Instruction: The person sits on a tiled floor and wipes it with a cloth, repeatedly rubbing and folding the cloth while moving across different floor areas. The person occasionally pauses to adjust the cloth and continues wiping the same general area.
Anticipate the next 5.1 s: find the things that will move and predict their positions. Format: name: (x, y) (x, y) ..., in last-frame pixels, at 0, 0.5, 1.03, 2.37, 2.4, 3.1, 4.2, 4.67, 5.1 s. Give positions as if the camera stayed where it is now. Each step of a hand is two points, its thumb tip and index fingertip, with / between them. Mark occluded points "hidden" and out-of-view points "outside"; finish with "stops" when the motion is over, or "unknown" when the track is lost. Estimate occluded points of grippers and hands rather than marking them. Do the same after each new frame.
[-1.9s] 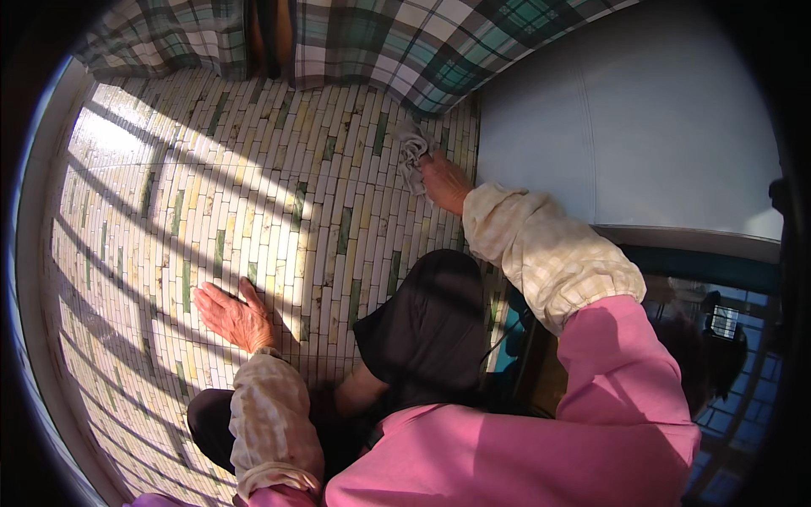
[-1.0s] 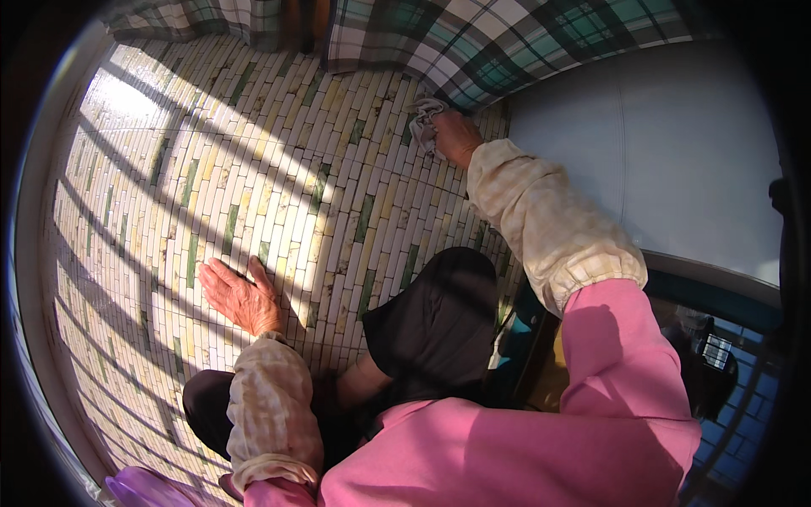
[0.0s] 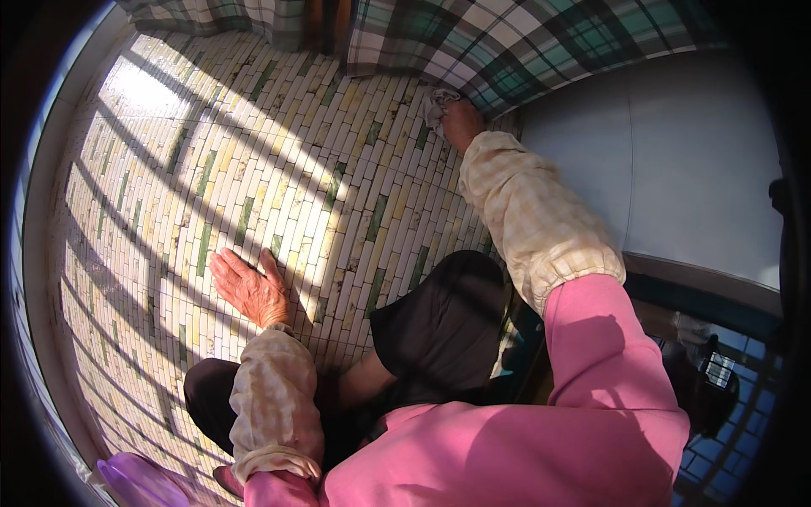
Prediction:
grey-beige rag: (438, 108) (385, 145) (375, 141) (368, 78) (368, 77) (336, 77) (370, 181) (197, 231) (197, 231)
right hand: (444, 116)/(446, 112) (404, 152)/(402, 149) (391, 151)/(391, 148) (391, 97)/(391, 91) (389, 92)/(390, 86) (374, 87)/(370, 79) (396, 141)/(387, 129) (438, 104)/(435, 98) (464, 63)/(465, 70)

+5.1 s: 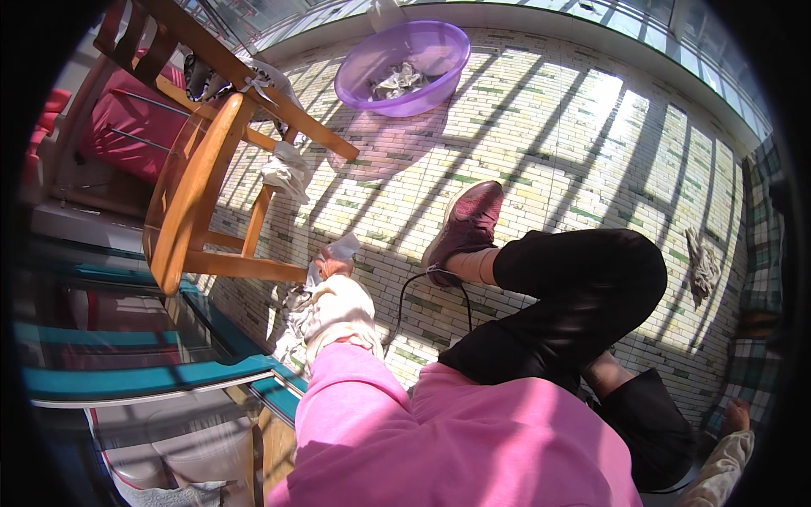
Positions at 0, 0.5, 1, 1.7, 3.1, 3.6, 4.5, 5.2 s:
white cloth: (336, 256) (383, 159) (714, 205) (736, 287) (713, 313) (741, 349) (716, 279) (726, 291)
left hand: (345, 262)/(331, 251) (346, 161)/(359, 154) (682, 95)/(708, 124) (721, 232)/(719, 250) (750, 290)/(736, 289) (701, 380)/(754, 341) (749, 202)/(743, 233) (744, 252)/(727, 278)
right hand: (732, 404)/(729, 405) (718, 323)/(717, 315) (688, 280)/(700, 240) unknown

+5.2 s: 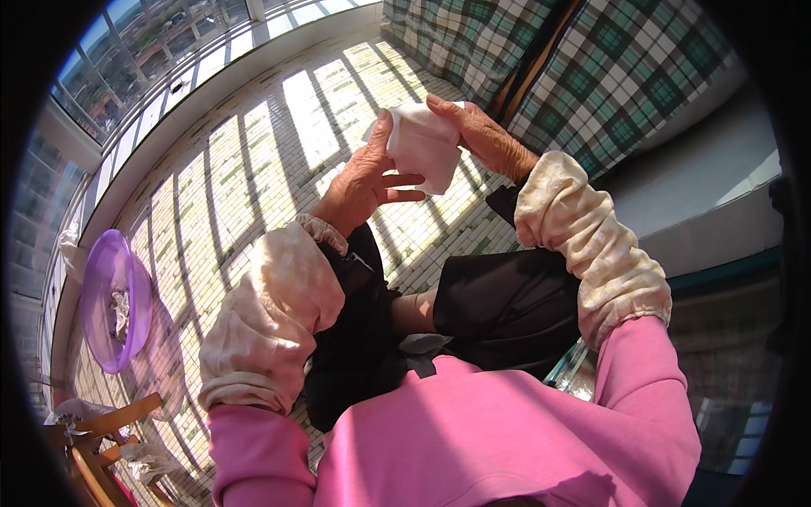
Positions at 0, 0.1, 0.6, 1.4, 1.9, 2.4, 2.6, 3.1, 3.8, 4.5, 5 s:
white cloth: (423, 146) (410, 141) (386, 155) (552, 242) hidden hidden hidden hidden (492, 252) stops
left hand: (384, 112)/(413, 137) (382, 110)/(411, 123) (373, 137)/(382, 116) (275, 165)/(290, 165) (257, 185)/(267, 184) (272, 190)/(281, 190) (283, 177)/(290, 177) (387, 143)/(397, 144) (417, 155)/(422, 160) (383, 222)/(374, 242) (402, 167)/(385, 165)
right hand: (429, 96)/(417, 134) (419, 109)/(411, 147) (421, 129)/(418, 100) (554, 226)/(551, 226) (527, 279)/(515, 283) (502, 275)/(487, 281) (518, 283)/(502, 288) (545, 281)/(528, 286) (540, 243)/(524, 249) (458, 176)/(446, 183) (452, 186)/(450, 187)

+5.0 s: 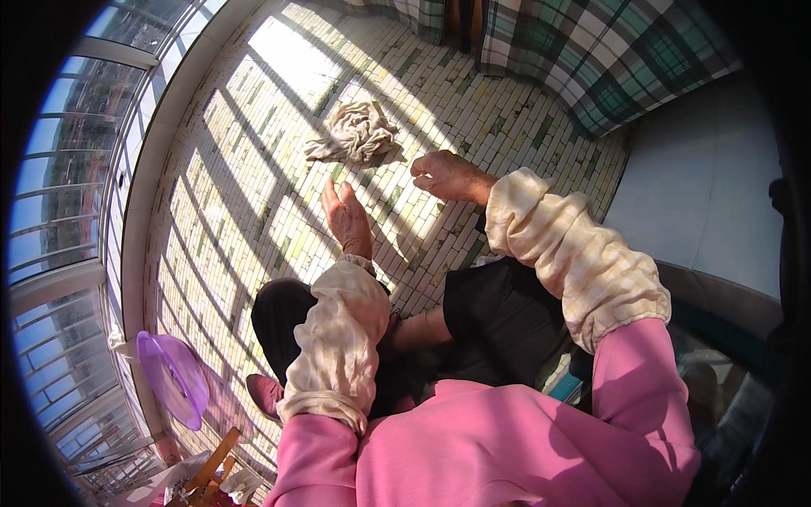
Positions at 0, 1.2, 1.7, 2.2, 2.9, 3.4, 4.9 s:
grey-beige rag: (356, 134) (437, 72) (486, 169) (591, 139) (474, 201) (413, 193) (407, 209)
left hand: (345, 183)/(330, 178) (358, 203)/(327, 200) (353, 201)/(324, 198) (351, 202)/(320, 199) (361, 196)/(328, 193) (364, 191)/(335, 174) (420, 231)/(416, 210)
right hand: (416, 183)/(418, 178) (454, 93)/(443, 80) (508, 175)/(497, 161) (602, 145)/(605, 144) (468, 190)/(484, 200) (511, 200)/(523, 134) (514, 208)/(520, 135)

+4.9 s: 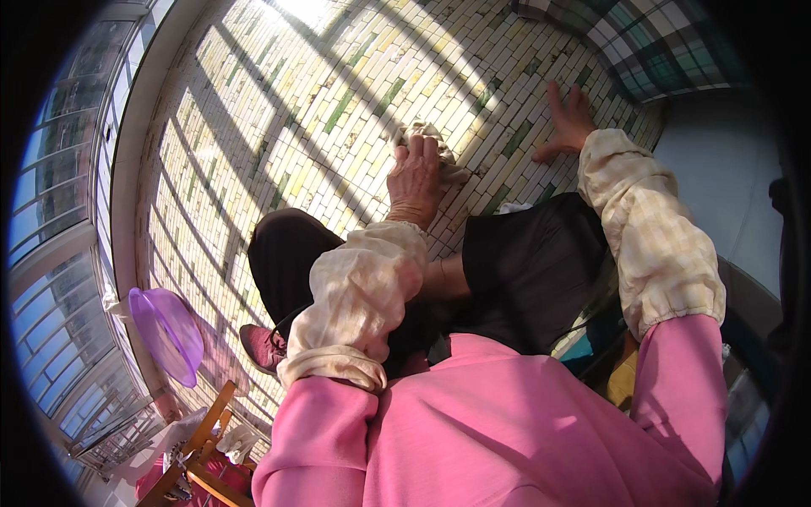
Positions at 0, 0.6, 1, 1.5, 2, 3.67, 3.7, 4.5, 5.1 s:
grey-beige rag: (424, 144) (480, 132) (328, 113) (497, 91) (256, 134) (307, 132) (321, 121) (320, 87) (392, 111)
left hand: (437, 170)/(435, 147) (502, 163)/(511, 150) (334, 138)/(327, 119) (504, 127)/(511, 119) (248, 143)/(250, 133) (322, 130)/(313, 122) (327, 125)/(317, 117) (322, 92)/(317, 85) (385, 127)/(377, 101)
right hand: (540, 157)/(553, 81) (535, 154)/(551, 79) (536, 157)/(553, 81) (538, 159)/(554, 80) (542, 160)/(556, 82) (551, 158)/(567, 86) stops

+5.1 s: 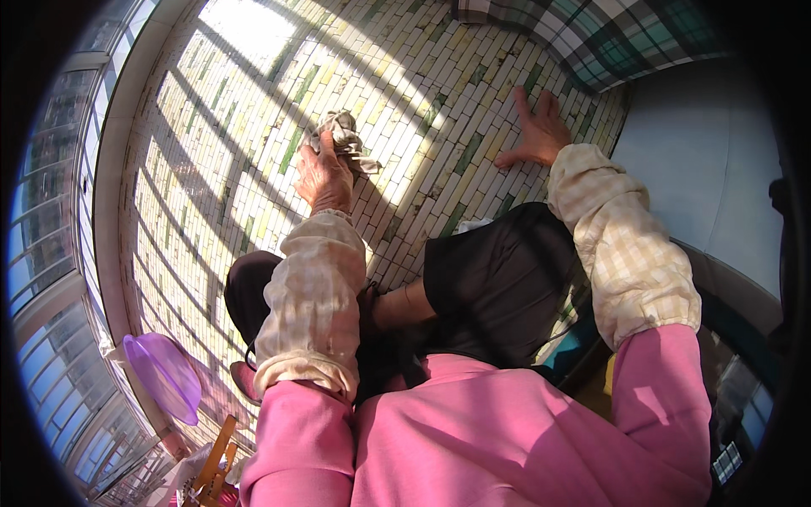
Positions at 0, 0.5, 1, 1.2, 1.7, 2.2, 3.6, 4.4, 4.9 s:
grey-beige rag: (343, 142) (451, 159) (214, 177) (215, 282) (253, 208) (225, 308) (311, 97) (294, 138) (437, 112)
left hand: (339, 159)/(328, 134) (455, 179)/(463, 153) (203, 186)/(200, 164) (209, 288)/(199, 279) (250, 225)/(238, 200) (229, 318)/(217, 306) (311, 101)/(302, 97) (302, 144)/(288, 146) (357, 148)/(345, 141)
right hand: (503, 163)/(521, 88) (503, 161)/(526, 86) (515, 158)/(531, 83) (490, 142)/(512, 89) (435, 161)/(460, 86) (439, 162)/(462, 89) (526, 161)/(555, 99) stops

